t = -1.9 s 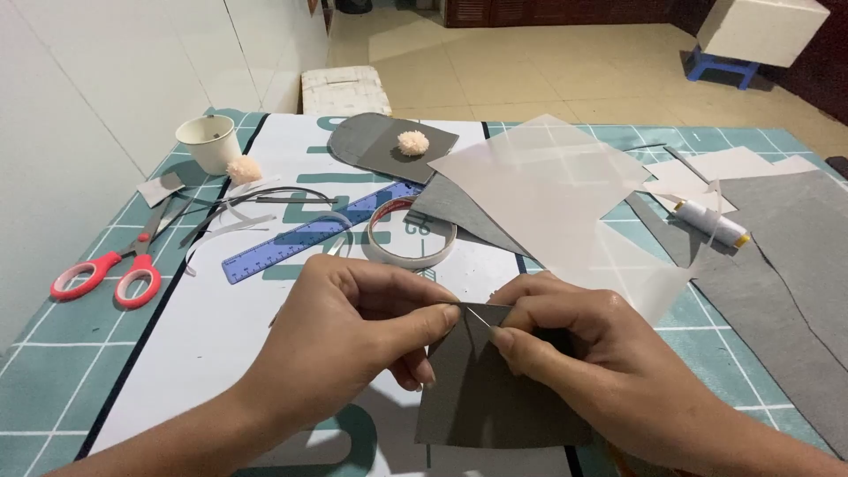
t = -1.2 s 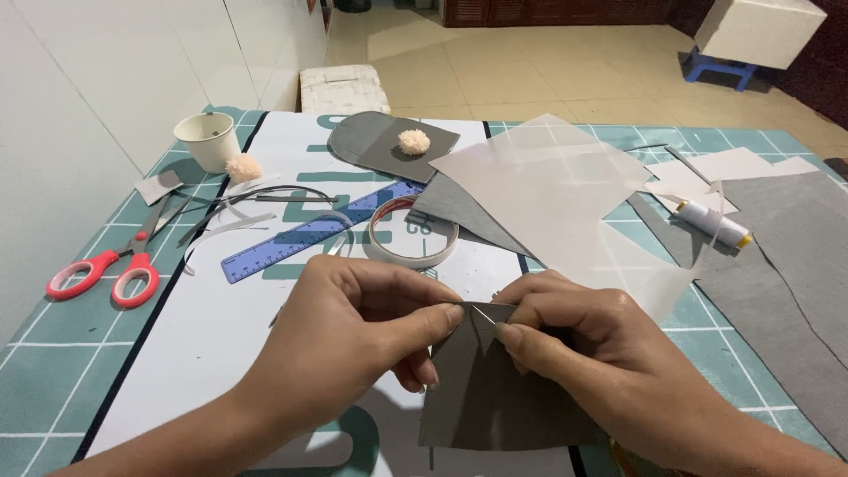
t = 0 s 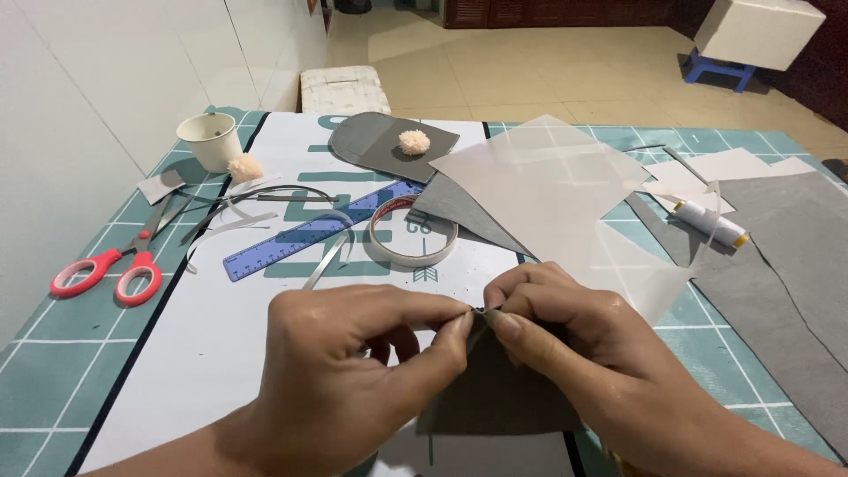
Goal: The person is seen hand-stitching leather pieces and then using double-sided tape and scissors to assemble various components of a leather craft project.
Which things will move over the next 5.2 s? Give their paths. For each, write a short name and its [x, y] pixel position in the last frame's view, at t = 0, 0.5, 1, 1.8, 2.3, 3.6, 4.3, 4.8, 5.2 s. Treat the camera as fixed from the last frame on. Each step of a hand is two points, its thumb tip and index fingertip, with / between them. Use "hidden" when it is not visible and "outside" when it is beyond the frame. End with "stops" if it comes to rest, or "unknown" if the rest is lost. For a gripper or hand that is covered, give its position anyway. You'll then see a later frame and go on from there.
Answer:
dark gray rectangular leather piece: [498, 382] [489, 378] [499, 389] [501, 386] [502, 387] [509, 395] stops
left hand: [460, 322]/[468, 320] [453, 303]/[459, 319] [466, 317]/[473, 325] [465, 336]/[468, 315] [477, 347]/[476, 328] [469, 319]/[479, 316] [471, 321]/[481, 316] [468, 332]/[476, 318] [477, 356]/[487, 335]
right hand: [499, 315]/[520, 371] [509, 317]/[530, 370] [501, 322]/[516, 376] [496, 319]/[516, 370] [496, 313]/[493, 357] [496, 314]/[516, 370] [498, 309]/[514, 371] [495, 318]/[482, 357] [486, 316]/[475, 350]

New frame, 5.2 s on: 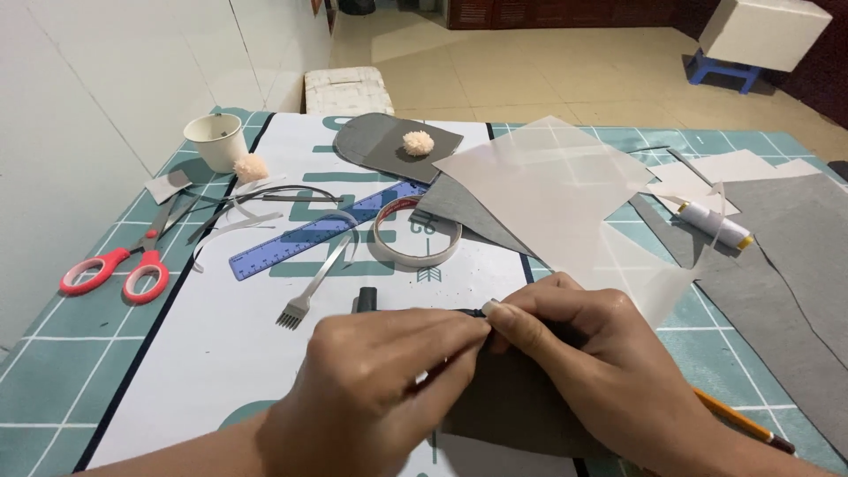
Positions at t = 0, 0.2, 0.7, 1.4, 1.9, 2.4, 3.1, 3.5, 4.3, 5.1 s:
sewing needle with thread: [487, 314] [487, 315] [488, 316] [481, 313] [486, 318] [491, 323] [489, 332] [493, 323] [491, 317] [481, 326]
left hand: [483, 353]/[493, 333] [467, 319]/[473, 317] [458, 303]/[466, 300] [461, 305]/[471, 306] [460, 303]/[470, 309] [465, 307]/[465, 277] [469, 324]/[456, 299] [472, 326]/[471, 290] [482, 338]/[476, 317] [467, 350]/[473, 330]
right hand: [492, 314]/[480, 348] [486, 328]/[473, 349] [499, 322]/[496, 365] [493, 321]/[496, 366] [499, 327]/[509, 372] [502, 332]/[520, 381] [500, 339]/[499, 381] [506, 335]/[514, 377] [498, 329]/[483, 356] [494, 335]/[485, 360]

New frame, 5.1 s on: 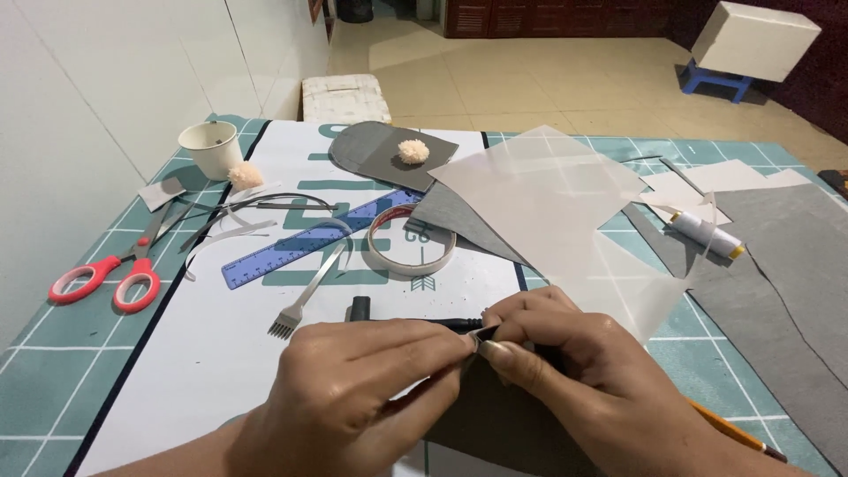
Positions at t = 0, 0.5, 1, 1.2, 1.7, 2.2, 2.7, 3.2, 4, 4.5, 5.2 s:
dark gray rectangular leather piece: [504, 413] [504, 407] [491, 407] [493, 406] [502, 417] [500, 419] [496, 413] [501, 414] [493, 412] [488, 402] [506, 418]
sewing needle with thread: [478, 341] [483, 332] [487, 324] [489, 327] [488, 336] [488, 337] [484, 330] [482, 338] [479, 319] [492, 325] [493, 329]
left hand: [463, 367]/[470, 348] [467, 368]/[471, 345] [468, 320]/[467, 319] [465, 320]/[466, 319] [458, 321]/[470, 334] [467, 325]/[476, 334] [466, 337]/[467, 328] [460, 355]/[466, 337] [456, 326]/[461, 318] [460, 308]/[461, 313] [469, 327]/[464, 329]
right hand: [491, 351]/[482, 376] [492, 361]/[484, 384] [504, 340]/[518, 390] [507, 337]/[519, 394] [505, 345]/[517, 400] [500, 353]/[522, 406] [496, 348]/[510, 394] [494, 344]/[480, 369] [488, 328]/[489, 370] [503, 334]/[509, 378] [498, 337]/[510, 386]

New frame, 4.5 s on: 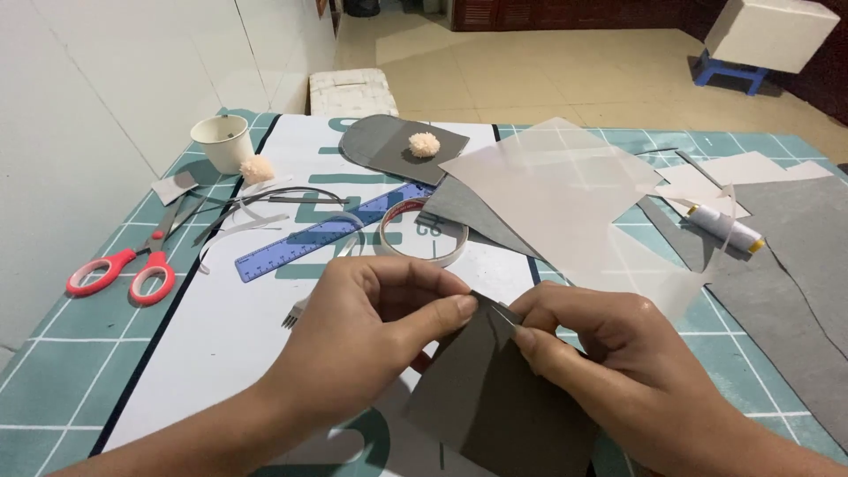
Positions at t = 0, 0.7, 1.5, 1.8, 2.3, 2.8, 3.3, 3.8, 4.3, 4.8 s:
dark gray rectangular leather piece: [504, 395] [522, 411] [518, 411] [519, 412] [519, 413] [522, 409] [520, 413] [499, 402] [490, 412] [475, 427]
sewing needle with thread: [507, 317] [508, 321] [502, 326] [502, 327] [501, 326] [493, 325] [493, 328] [502, 310] [510, 292] [518, 274]
left hand: [475, 300]/[476, 305] [485, 319]/[479, 321] [484, 319]/[482, 327] [485, 321]/[480, 327] [483, 324]/[479, 327] [471, 331]/[475, 325] [486, 349]/[493, 332] [466, 307]/[469, 299] [478, 293]/[480, 308] [459, 306]/[462, 325]
right hand: [519, 327]/[524, 371] [514, 329]/[526, 379] [513, 334]/[539, 386] [518, 333]/[542, 386] [514, 333]/[543, 384] [508, 336]/[494, 363] [503, 334]/[481, 355] [505, 319]/[527, 371] [495, 327]/[525, 375] [526, 278]/[533, 293]

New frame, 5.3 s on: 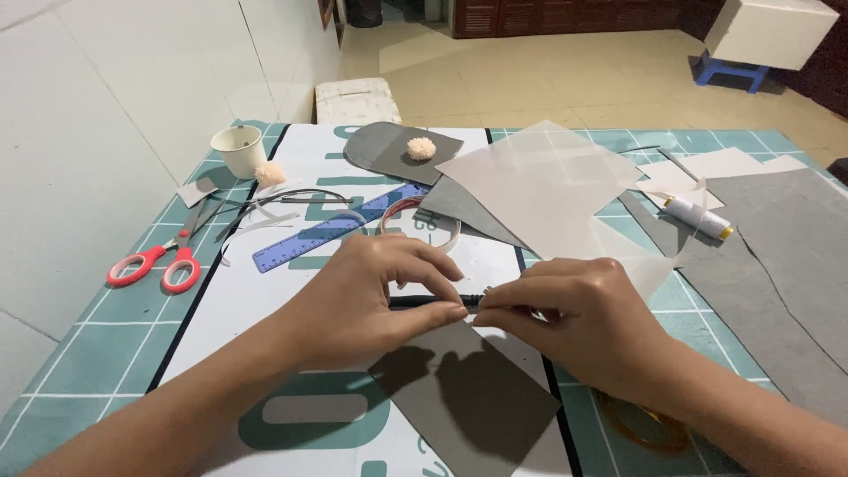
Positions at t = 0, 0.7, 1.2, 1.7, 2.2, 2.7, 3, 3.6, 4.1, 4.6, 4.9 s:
sewing needle with thread: [472, 311] [468, 297] [468, 298] [463, 299] [465, 299] [467, 301] [471, 296] [473, 294] [458, 292] [475, 293] [479, 288]
left hand: [463, 314]/[463, 310] [448, 304]/[446, 305] [451, 294]/[453, 306] [453, 306]/[452, 313] [452, 298]/[453, 314] [458, 307]/[460, 312] [448, 303]/[464, 303] [456, 295]/[463, 303] [432, 282]/[444, 285] [464, 288]/[461, 290] [467, 286]/[464, 289]
right hand: [481, 324]/[482, 307] [485, 305]/[477, 296] [487, 304]/[476, 302] [482, 306]/[476, 305] [483, 306]/[474, 309] [483, 308]/[473, 317] [487, 297]/[482, 318] [491, 298]/[481, 306] stops

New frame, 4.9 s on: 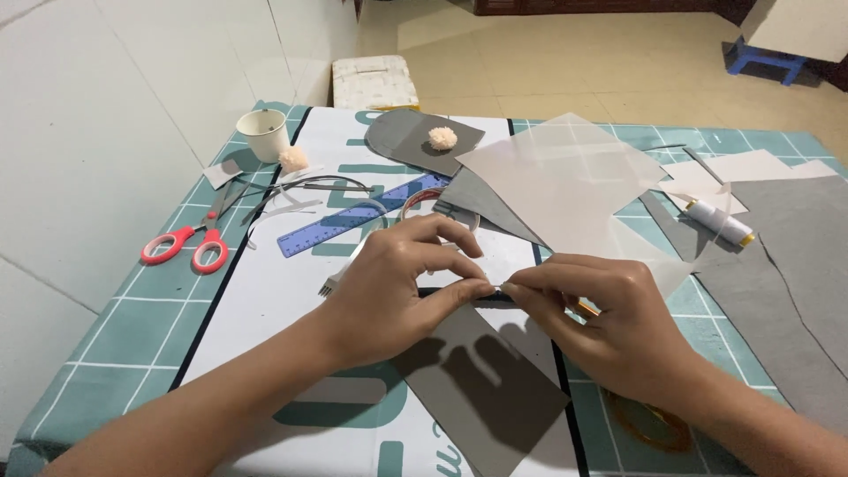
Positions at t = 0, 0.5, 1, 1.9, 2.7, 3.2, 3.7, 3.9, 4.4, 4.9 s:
sewing needle with thread: [498, 288] hidden hidden hidden hidden [362, 217] [350, 228] [340, 242] [324, 268] [321, 268]
left hand: [488, 286]/[484, 288] [497, 305]/[491, 299] [492, 312]/[482, 300] [482, 263]/[485, 296] [484, 275]/[477, 275] [345, 211]/[331, 237] [334, 226]/[318, 242] [322, 239]/[310, 257] [303, 276]/[282, 278] [309, 268]/[286, 276]
right hand: [514, 295]/[506, 294] [510, 293]/[489, 299] [506, 307]/[488, 297] [516, 280]/[524, 319] [518, 280]/[509, 296] [532, 250]/[520, 263] [511, 280]/[504, 289] [516, 272]/[511, 283] [513, 282]/[506, 281] [514, 277]/[517, 284]

